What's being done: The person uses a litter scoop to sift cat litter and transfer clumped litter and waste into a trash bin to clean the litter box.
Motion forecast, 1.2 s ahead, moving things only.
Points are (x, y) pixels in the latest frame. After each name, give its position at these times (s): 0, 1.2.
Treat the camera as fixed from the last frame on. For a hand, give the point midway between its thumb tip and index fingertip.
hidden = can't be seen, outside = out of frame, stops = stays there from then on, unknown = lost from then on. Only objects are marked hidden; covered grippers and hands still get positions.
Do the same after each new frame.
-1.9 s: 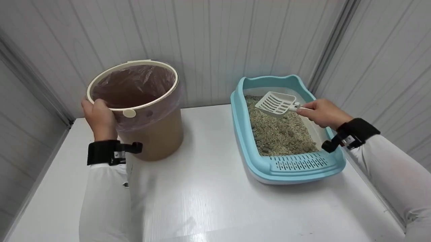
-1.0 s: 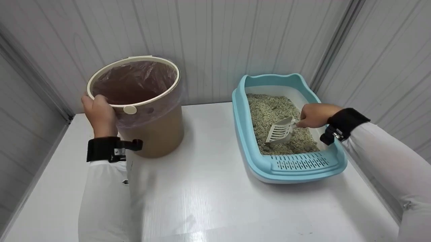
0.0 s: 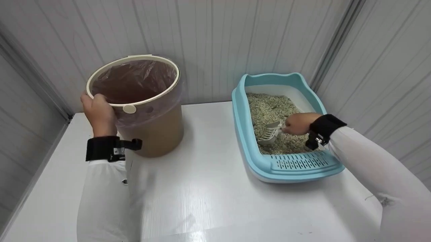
white slotted litter scoop: (271, 132) (266, 125)
right hand: (286, 130) (274, 128)

